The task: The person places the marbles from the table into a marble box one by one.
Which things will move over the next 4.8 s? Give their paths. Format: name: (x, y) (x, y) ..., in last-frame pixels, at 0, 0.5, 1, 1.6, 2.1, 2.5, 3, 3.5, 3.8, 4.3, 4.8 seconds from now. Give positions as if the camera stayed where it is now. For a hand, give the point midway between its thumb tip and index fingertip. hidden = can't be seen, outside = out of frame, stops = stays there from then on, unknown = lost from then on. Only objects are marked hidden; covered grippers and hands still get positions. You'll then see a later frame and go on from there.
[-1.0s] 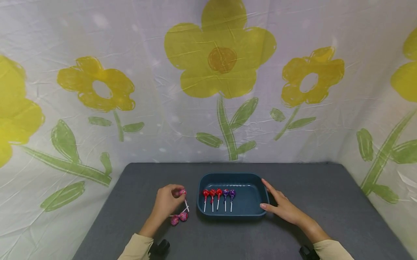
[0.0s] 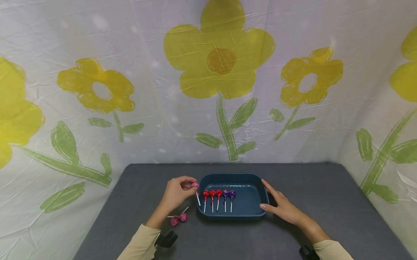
pink lollipop: (196, 188) (209, 186) (221, 184) (236, 186) (238, 191) (239, 192) (240, 195) stops
left hand: (193, 185) (207, 183) (219, 180) (234, 182) (236, 187) (238, 188) (238, 190) stops

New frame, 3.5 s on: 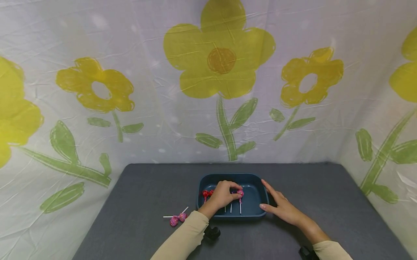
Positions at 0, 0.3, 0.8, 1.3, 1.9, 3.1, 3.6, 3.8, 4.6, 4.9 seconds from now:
left hand: (239, 192) (238, 192) (238, 193) (238, 193) (238, 192) (192, 190) (182, 213) (182, 215) (184, 213) (184, 211)

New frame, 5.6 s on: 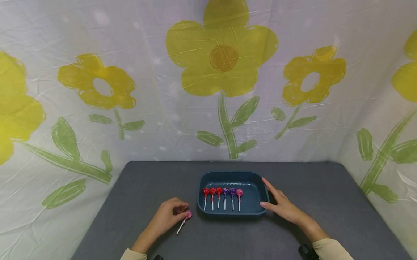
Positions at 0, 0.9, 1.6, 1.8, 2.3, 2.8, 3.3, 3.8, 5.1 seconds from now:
pink lollipop: (187, 217) (188, 211) (203, 197) (210, 194) (224, 190) (234, 187) (241, 188) (245, 189) (247, 195)
left hand: (186, 210) (188, 206) (203, 193) (209, 190) (224, 186) (233, 183) (239, 184) (243, 186) (245, 191)

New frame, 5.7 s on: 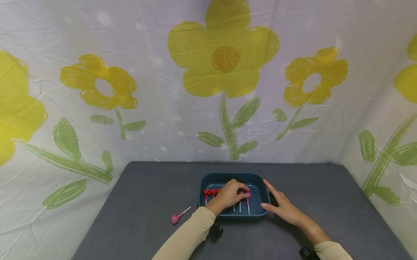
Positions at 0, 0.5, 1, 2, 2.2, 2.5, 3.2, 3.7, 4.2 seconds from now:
left hand: (246, 193) (246, 192) (247, 193) (248, 196) (248, 196) (247, 194) (247, 192) (245, 183) (216, 170)

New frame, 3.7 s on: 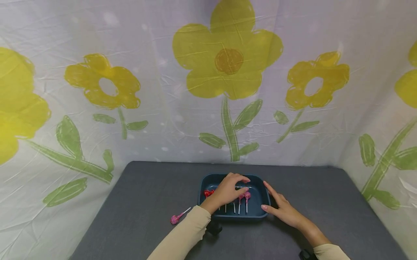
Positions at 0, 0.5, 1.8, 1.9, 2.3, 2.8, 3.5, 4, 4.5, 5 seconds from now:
left hand: (245, 184) (217, 171) (169, 206) (171, 209) (174, 216) (174, 218) (176, 215) (178, 213) stops

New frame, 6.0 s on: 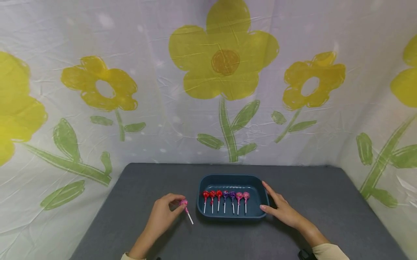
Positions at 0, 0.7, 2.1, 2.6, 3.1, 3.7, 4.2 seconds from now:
pink lollipop: (185, 206) (205, 193) (240, 185) (248, 189) (251, 193) stops
left hand: (183, 202) (203, 189) (238, 180) (246, 185) (250, 189) stops

